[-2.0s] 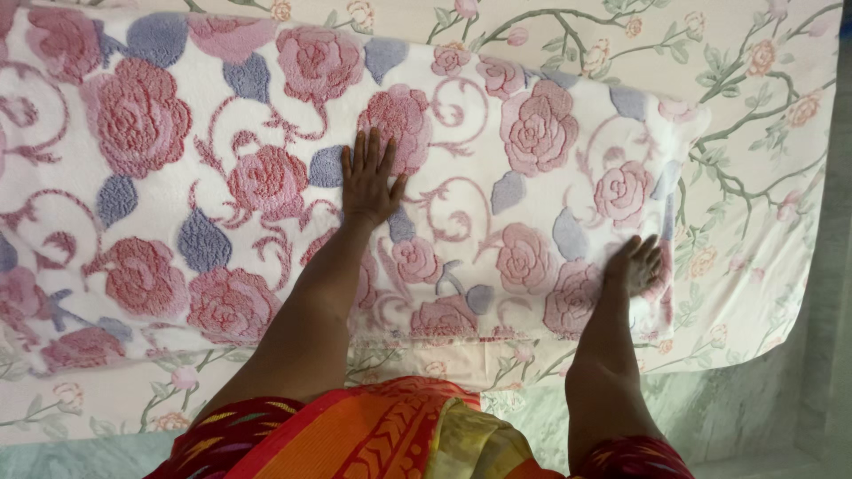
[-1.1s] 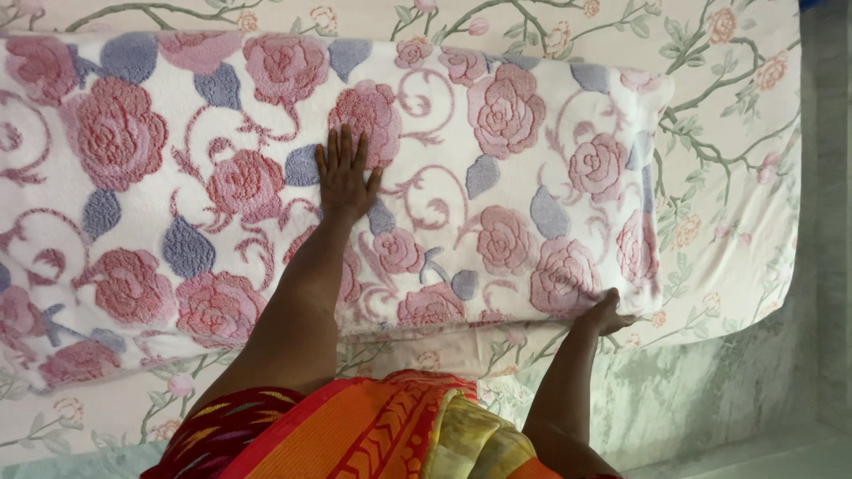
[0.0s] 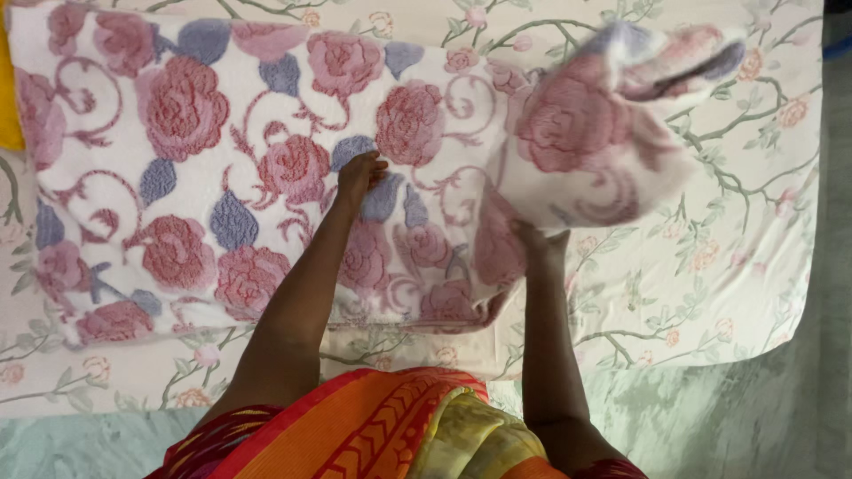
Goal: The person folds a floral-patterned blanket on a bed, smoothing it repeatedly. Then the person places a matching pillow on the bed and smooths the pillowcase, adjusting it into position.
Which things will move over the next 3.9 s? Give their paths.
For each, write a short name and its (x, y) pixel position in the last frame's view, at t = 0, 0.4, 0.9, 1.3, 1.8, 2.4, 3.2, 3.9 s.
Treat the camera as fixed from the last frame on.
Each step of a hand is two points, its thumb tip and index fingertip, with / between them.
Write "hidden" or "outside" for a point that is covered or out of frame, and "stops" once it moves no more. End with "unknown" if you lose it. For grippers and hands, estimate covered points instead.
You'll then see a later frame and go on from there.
white fleece blanket with pink roses: (349, 173) (294, 170) (304, 178) (306, 181) (280, 194) (388, 208) (396, 191) (396, 189)
left hand: (374, 155)/(379, 150) (273, 152)/(294, 143) (348, 199)/(338, 181) (142, 189)/(110, 149) (142, 241)/(86, 249) (256, 262)/(237, 235) (241, 96)/(221, 71) (278, 259)/(280, 246)
right hand: (517, 223)/(551, 201) (364, 286)/(348, 227) (340, 289)/(326, 240) (365, 261)/(368, 217) (364, 247)/(381, 214) (530, 254)/(538, 223) (520, 260)/(526, 241) (433, 252)/(446, 214)

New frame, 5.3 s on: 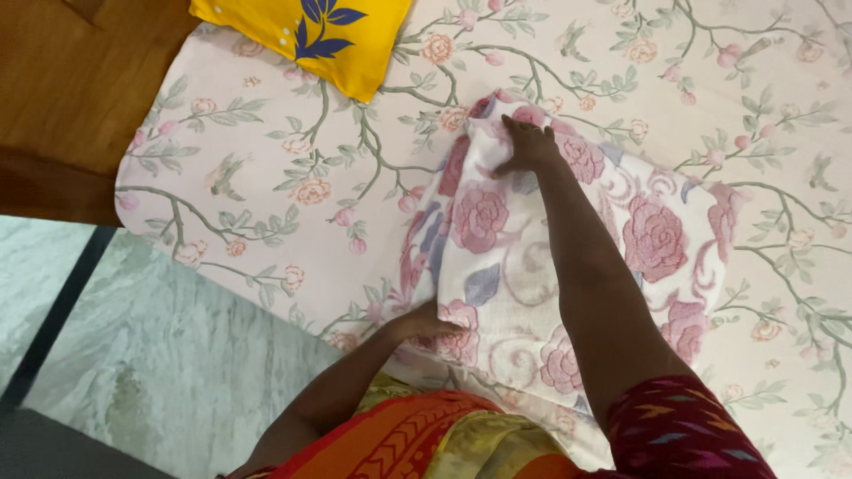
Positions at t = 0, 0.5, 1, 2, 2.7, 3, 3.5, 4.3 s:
white fleece blanket with pink roses: (562, 253) (555, 226) (556, 241) (487, 185) (493, 188) (499, 195) (510, 204) (498, 186)
left hand: (465, 335)/(461, 309) (443, 280)/(437, 257) (425, 264)/(422, 258) (408, 197)/(393, 169) (439, 219)/(435, 185) (358, 201)/(343, 187) (382, 232)/(386, 212) (333, 193)/(326, 180)
right hand: (498, 179)/(506, 114) (544, 91)/(568, 61) (433, 220)/(442, 191) (551, 249)/(573, 235) (547, 258)/(572, 241) (551, 256)/(577, 242) (552, 259)/(577, 246) (555, 264)/(580, 250)

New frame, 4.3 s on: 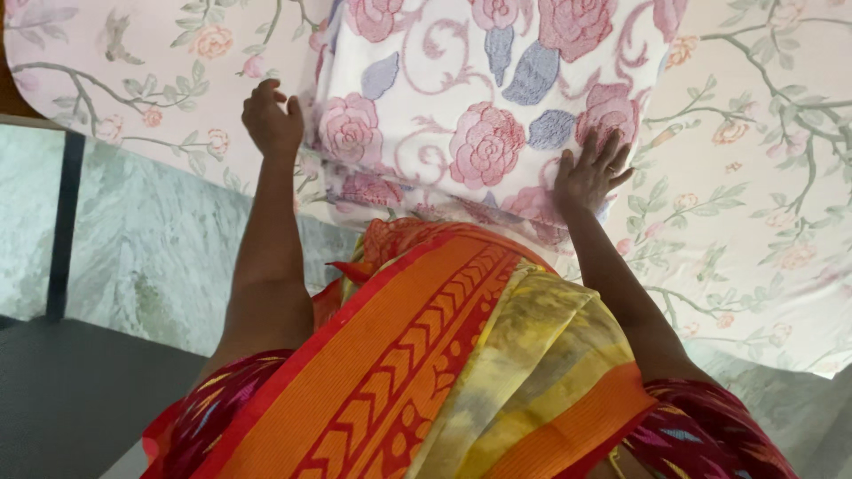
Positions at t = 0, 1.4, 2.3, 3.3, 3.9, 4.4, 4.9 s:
left hand: (290, 102)/(278, 86) (466, 140)/(459, 86) (468, 137)/(463, 82) (530, 55)/(528, 8) outside outside outside
right hand: (565, 152)/(595, 129) (591, 83)/(611, 54) (639, 30)/(670, 0) outside (604, 22)/outside stops

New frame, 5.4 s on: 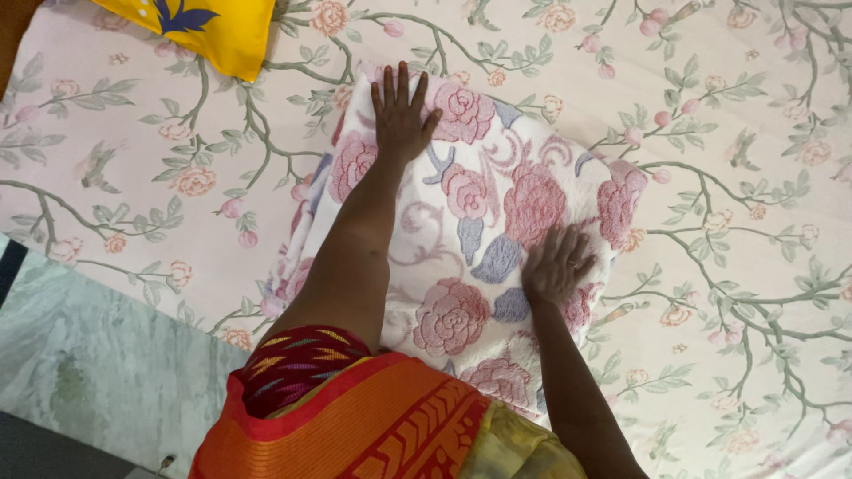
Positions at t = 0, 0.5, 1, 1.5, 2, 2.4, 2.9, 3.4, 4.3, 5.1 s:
left hand: (439, 110)/(422, 74) (439, 111)/(421, 70) (479, 145)/(472, 107) (479, 152)/(471, 113) (488, 167)/(480, 127) (478, 189)/(476, 154) (475, 206)/(474, 173) (476, 225)/(472, 192) (461, 237)/(460, 204) (459, 239)/(459, 206)
right hand: (535, 242)/(559, 222) (541, 249)/(566, 230) (473, 159)/(499, 136) (533, 166)/(569, 155) (550, 197)/(589, 188) (514, 210)/(546, 193) (490, 219)/(520, 200) (485, 230)/(515, 213) (473, 251)/(504, 233) (506, 305)/(546, 298)

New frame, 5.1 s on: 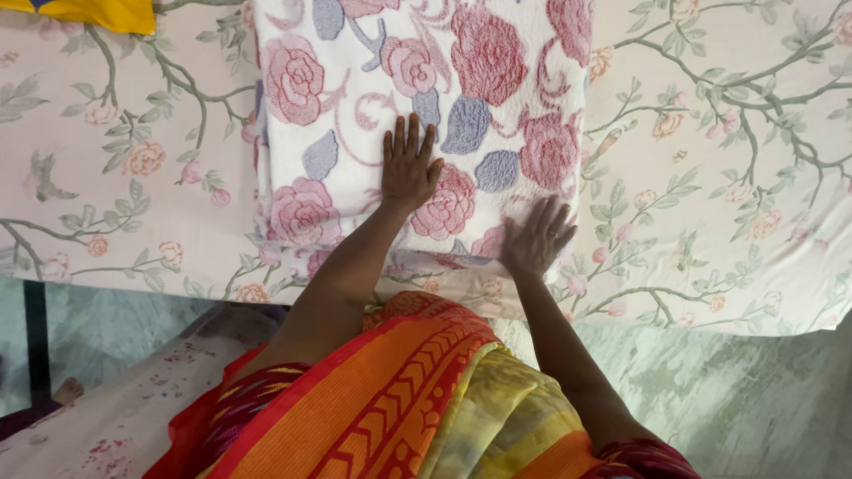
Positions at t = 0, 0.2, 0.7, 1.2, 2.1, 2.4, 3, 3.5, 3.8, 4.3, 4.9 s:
left hand: (441, 160)/(430, 125) (441, 162)/(431, 125) (462, 231)/(468, 195) (453, 242)/(460, 207) (347, 184)/(322, 153) (284, 194)/(263, 195) (271, 193)/(266, 193) (251, 180)/(243, 184) (390, 142)/(370, 110) (337, 127)/(307, 95) (396, 135)/(379, 100)
right hand: (508, 216)/(548, 196) (501, 207)/(539, 183) (504, 217)/(537, 194) (471, 194)/(496, 164) (473, 203)/(497, 174) (474, 206)/(497, 175) (477, 204)/(500, 173) (476, 205)/(497, 174) (475, 206)/(496, 174) (455, 183)/(483, 154) (502, 115)/(537, 93)

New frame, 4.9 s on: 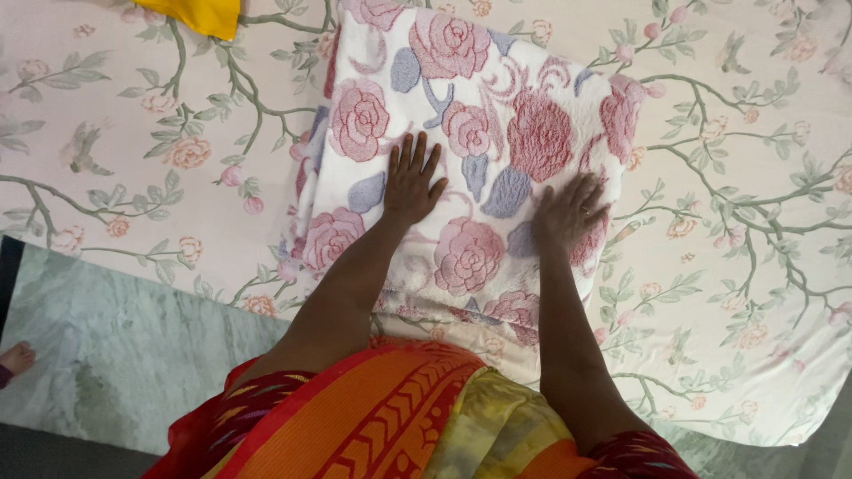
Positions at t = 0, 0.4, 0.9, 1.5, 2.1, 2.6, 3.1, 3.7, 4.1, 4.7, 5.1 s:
left hand: (445, 179)/(437, 144) (447, 181)/(440, 146) (448, 182)/(441, 146) (447, 183)/(440, 147) (448, 185)/(441, 149) (448, 186)/(442, 148) (451, 186)/(435, 144) (531, 172)/(534, 133) (419, 82)/(387, 47) (472, 73)/(464, 30) (446, 140)/(428, 102)
right hand: (547, 184)/(581, 171) (481, 164)/(507, 137) (586, 153)/(624, 147) (510, 143)/(539, 120) (540, 115)/(569, 90) (566, 116)/(595, 91) (465, 142)/(488, 106) (543, 170)/(569, 150) (541, 169)/(570, 150) (543, 170)/(571, 150) (516, 169)/(546, 149)

